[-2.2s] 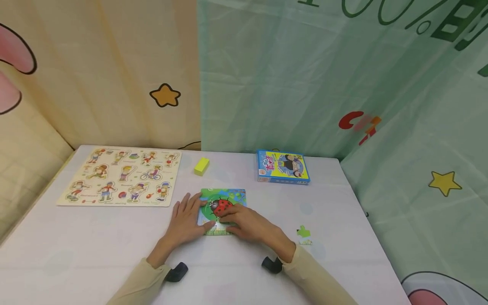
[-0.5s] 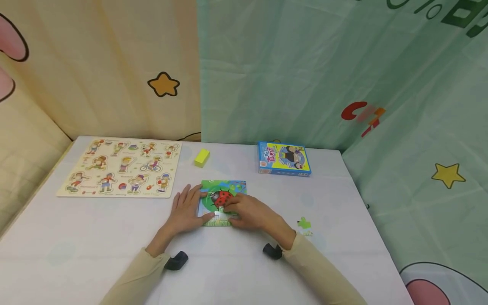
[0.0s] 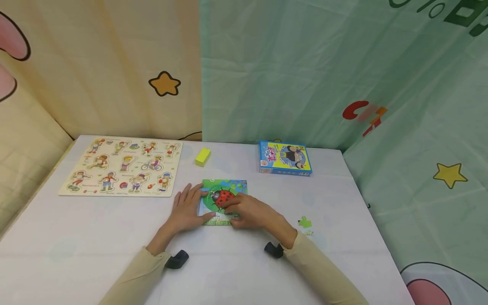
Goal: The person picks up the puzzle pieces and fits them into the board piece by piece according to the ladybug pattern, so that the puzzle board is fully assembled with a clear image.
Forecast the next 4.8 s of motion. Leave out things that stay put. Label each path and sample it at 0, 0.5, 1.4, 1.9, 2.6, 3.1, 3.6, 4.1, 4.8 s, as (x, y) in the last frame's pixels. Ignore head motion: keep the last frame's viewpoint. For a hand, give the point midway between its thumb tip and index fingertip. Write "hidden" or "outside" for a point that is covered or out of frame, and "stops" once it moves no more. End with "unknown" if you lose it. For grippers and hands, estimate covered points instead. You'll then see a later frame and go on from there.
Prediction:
right hand: (225, 220) (222, 219) (222, 218) (221, 217) (221, 218) (221, 217) (245, 214) (291, 226) (306, 231)

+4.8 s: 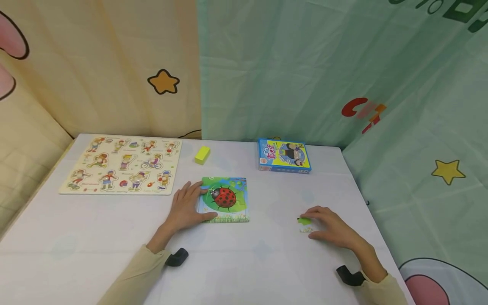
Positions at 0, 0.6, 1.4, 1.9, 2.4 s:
green and white corner puzzle piece: (306, 225) (304, 224) (271, 212) (251, 211) (241, 214)
right hand: (305, 228) (304, 227) (272, 217) (251, 215) (240, 217)

